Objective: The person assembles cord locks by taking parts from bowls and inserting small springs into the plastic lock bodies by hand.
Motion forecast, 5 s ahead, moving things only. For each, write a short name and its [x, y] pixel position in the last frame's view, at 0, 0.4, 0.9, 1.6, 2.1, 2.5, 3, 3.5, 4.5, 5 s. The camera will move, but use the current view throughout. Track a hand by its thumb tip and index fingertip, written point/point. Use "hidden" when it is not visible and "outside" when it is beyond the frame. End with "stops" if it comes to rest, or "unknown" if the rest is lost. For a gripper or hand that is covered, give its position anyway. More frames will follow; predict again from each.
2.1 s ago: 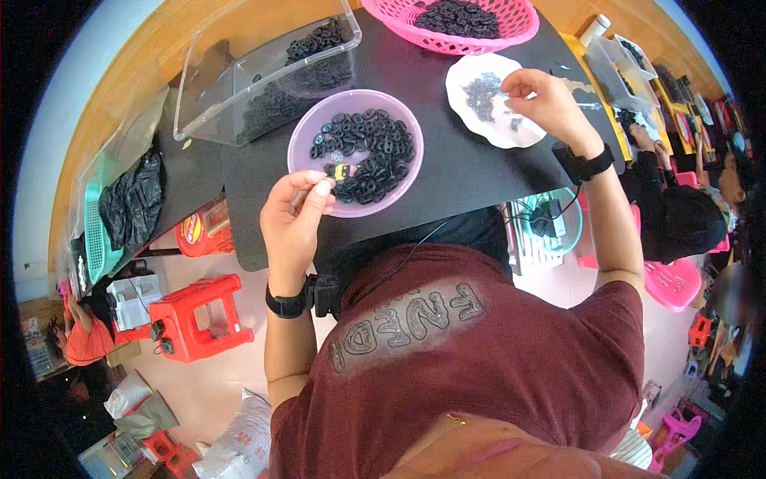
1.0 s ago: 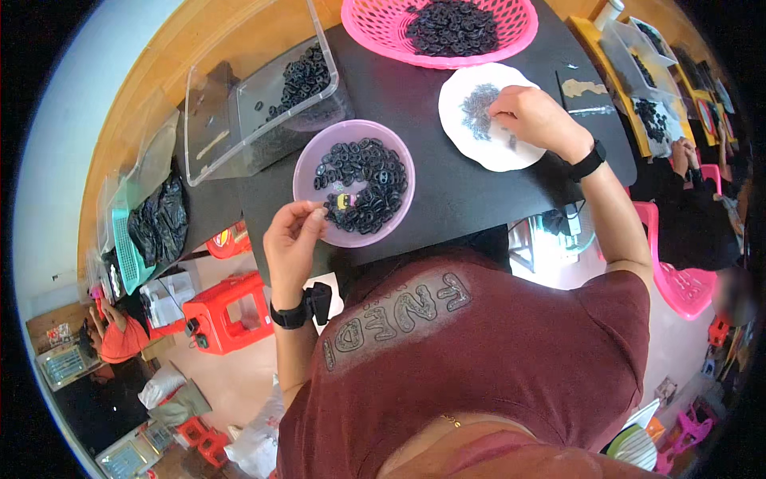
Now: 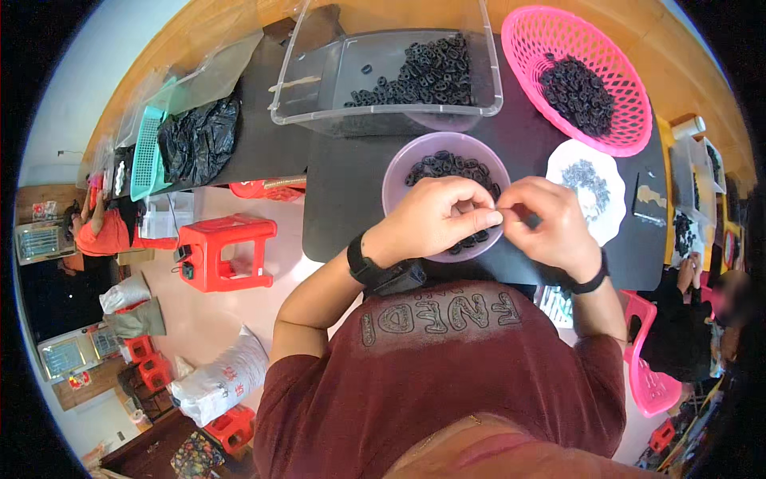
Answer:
small metal spring: [499, 212] [461, 205] [484, 167] hidden hidden hidden hidden hidden [481, 159] [481, 162]
left hand: [491, 217]/[487, 208] [453, 202]/[454, 206] [474, 162]/[477, 165] [441, 190]/[446, 176] [447, 198]/[447, 187] [448, 208]/[446, 202] [480, 185]/[477, 179] [475, 133]/[479, 122] [472, 166]/[472, 157] [467, 166]/[469, 160]
right hand: [513, 211]/[514, 206] [471, 208]/[470, 199] [489, 174]/[490, 163] [525, 185]/[523, 176] [519, 188]/[516, 179] [508, 189]/[504, 181] [498, 170]/[495, 166] [493, 147]/[489, 141] [490, 162]/[486, 155] [491, 163]/[487, 156]

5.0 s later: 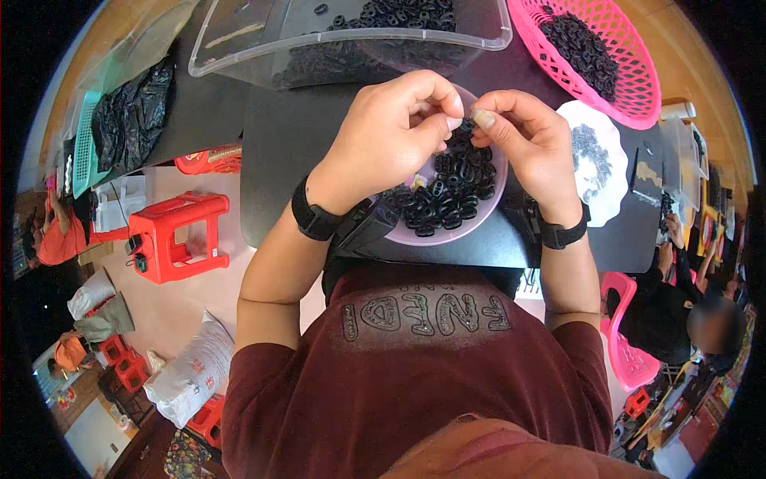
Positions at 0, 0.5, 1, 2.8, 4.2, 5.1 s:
small metal spring: [468, 116] [467, 118] hidden [501, 87] hidden hidden
black plastic cord lock piece: hidden hidden hidden hidden [472, 106] [466, 78]
left hand: [450, 121]/[452, 112] [446, 122]/[450, 115] [442, 114]/[445, 120] [428, 143]/[431, 129] [459, 109]/[461, 94] [453, 73]/[457, 61]
right hand: [481, 117]/[476, 109] [480, 118]/[477, 111] [476, 115]/[471, 112] [511, 100]/[503, 83] [485, 113]/[477, 93] [469, 117]/[470, 114]

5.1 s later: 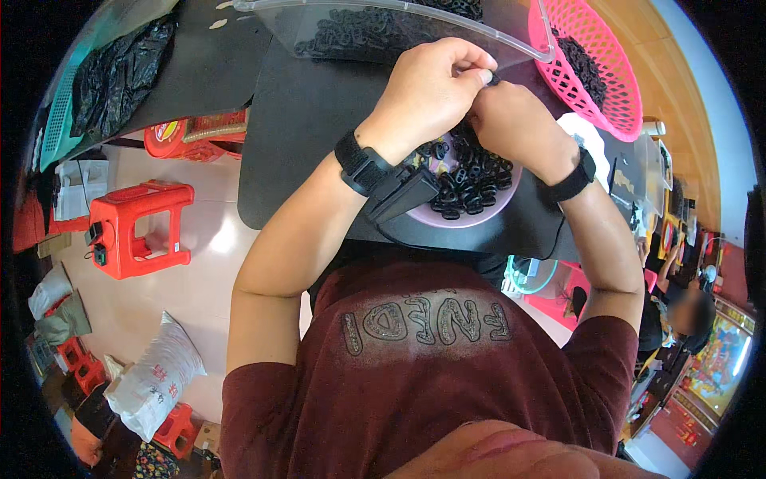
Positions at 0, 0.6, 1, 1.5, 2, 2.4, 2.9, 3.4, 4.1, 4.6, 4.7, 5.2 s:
small metal spring: hidden hidden hidden hidden hidden hidden hidden hidden [500, 94] [528, 92] [540, 97] [539, 89]
black plastic cord lock piece: [493, 79] [483, 88] [492, 101] [497, 104] [499, 104] [500, 104] [501, 104] [499, 107] [495, 99] [516, 94] [528, 102] [531, 100]
left hand: [483, 72]/[486, 63] [476, 79]/[480, 70] [483, 96]/[488, 85] [485, 99]/[490, 87] [486, 99]/[490, 85] [488, 99]/[492, 86] [488, 99]/[493, 88] [488, 100]/[493, 89] [485, 93]/[485, 86] [471, 94]/[472, 82] [451, 116]/[453, 107] [468, 125]/[463, 116]
right hand: [482, 116]/[481, 113] [504, 112]/[496, 103] [521, 98]/[507, 88] [518, 101]/[505, 92] [516, 104]/[505, 92] [518, 103]/[507, 91] [517, 103]/[506, 92] [512, 107]/[503, 95] [513, 103]/[503, 88] [530, 104]/[523, 90] [545, 106]/[538, 93] [552, 104]/[541, 89]

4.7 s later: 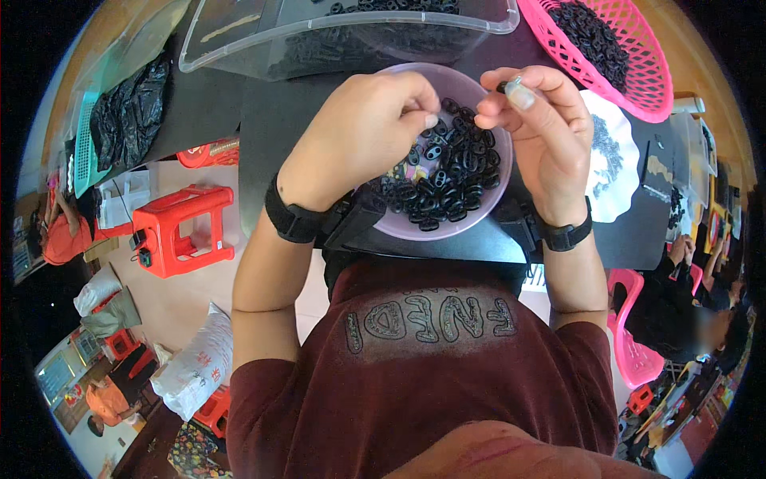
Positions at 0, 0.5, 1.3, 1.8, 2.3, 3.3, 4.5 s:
black plastic cord lock piece: [503, 87] [508, 85] [495, 82] [455, 93] hidden hidden hidden
black plastic cord lock piece: hidden hidden [441, 92] [453, 100] [452, 101] [453, 104] [468, 111]
left hand: [427, 115]/[429, 104] [459, 119]/[453, 109] [443, 107]/[448, 89] [441, 103]/[446, 86] [440, 102]/[443, 86] [443, 109]/[446, 92] [456, 110]/[458, 90]
right hand: [525, 89]/[514, 74] [536, 86]/[519, 68] [514, 89]/[499, 63] [474, 97]/[459, 84] [617, 165]/[613, 161] [602, 166]/[605, 167] [490, 102]/[476, 92]

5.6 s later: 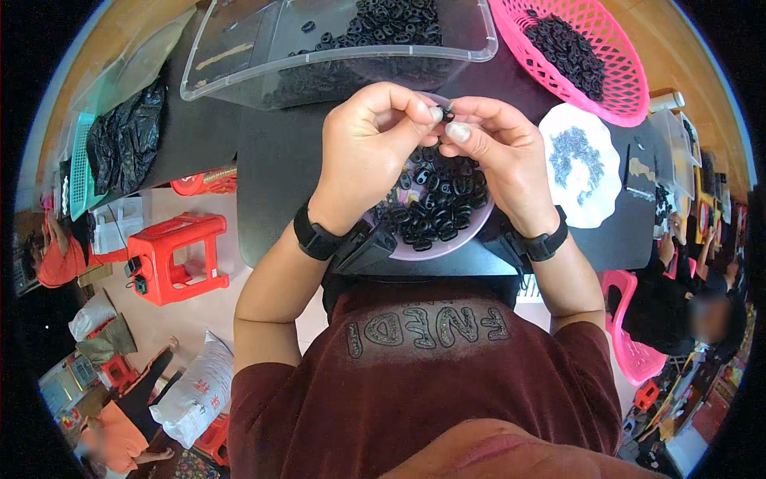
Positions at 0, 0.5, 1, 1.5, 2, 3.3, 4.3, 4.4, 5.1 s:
black plastic cord lock piece: [446, 115] [487, 113] [490, 113] [483, 115] [472, 119] [482, 111] [465, 123] [465, 125] [454, 139]
small metal spring: [450, 115] [496, 105] [497, 102] [486, 102] [470, 107] [475, 108] [457, 134] [457, 137] hidden
left hand: [427, 114]/[427, 112] [422, 131]/[425, 121] [435, 147]/[437, 134] [445, 148]/[454, 135] [450, 157]/[462, 147] [434, 155]/[440, 147] [434, 150]/[440, 134] [435, 153]/[440, 136] [436, 161]/[437, 144]
right hand: [464, 124]/[452, 105] [503, 113]/[495, 102] [512, 113]/[500, 101] [505, 113]/[490, 97] [491, 116]/[473, 97] [498, 114]/[479, 93] [480, 128]/[467, 106] [478, 132]/[466, 112] [470, 144]/[459, 127]

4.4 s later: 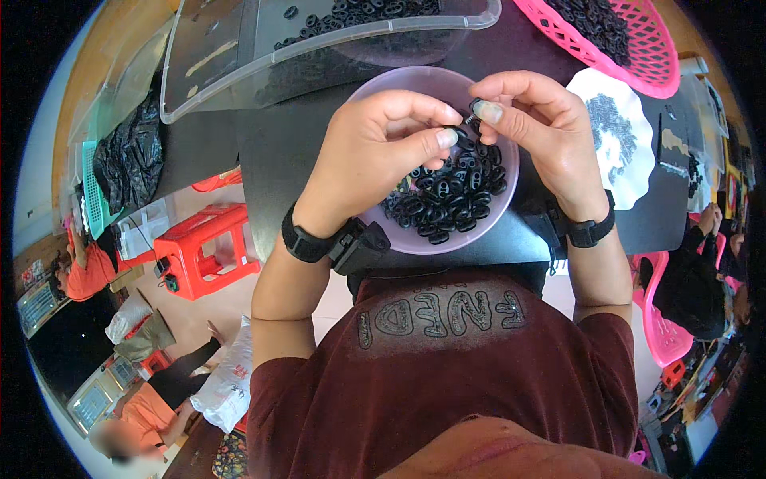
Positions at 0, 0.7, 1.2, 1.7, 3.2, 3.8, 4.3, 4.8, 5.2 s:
black plastic cord lock piece: [475, 104] [465, 120] [462, 119] [461, 134] hidden hidden hidden hidden hidden
black plastic cord lock piece: hidden hidden hidden hidden hidden [422, 133] [424, 138] [450, 133] [454, 121]
small metal spring: hidden hidden hidden hidden hidden hidden [476, 110] [464, 109] [460, 115]
left hand: [444, 137]/[449, 116] [447, 145]/[446, 127] [443, 135]/[440, 123] [444, 138]/[433, 123] [436, 124]/[433, 115] [417, 138]/[423, 119] [421, 142]/[424, 130] [440, 147]/[436, 130] [450, 127]/[450, 112]
right hand: [492, 111]/[476, 88] [483, 125]/[469, 106] [470, 135]/[462, 108] [466, 150]/[460, 115] [617, 150]/[616, 147] [615, 141]/[612, 138] [497, 118]/[483, 98] [480, 118]/[469, 104] [477, 120]/[464, 101]

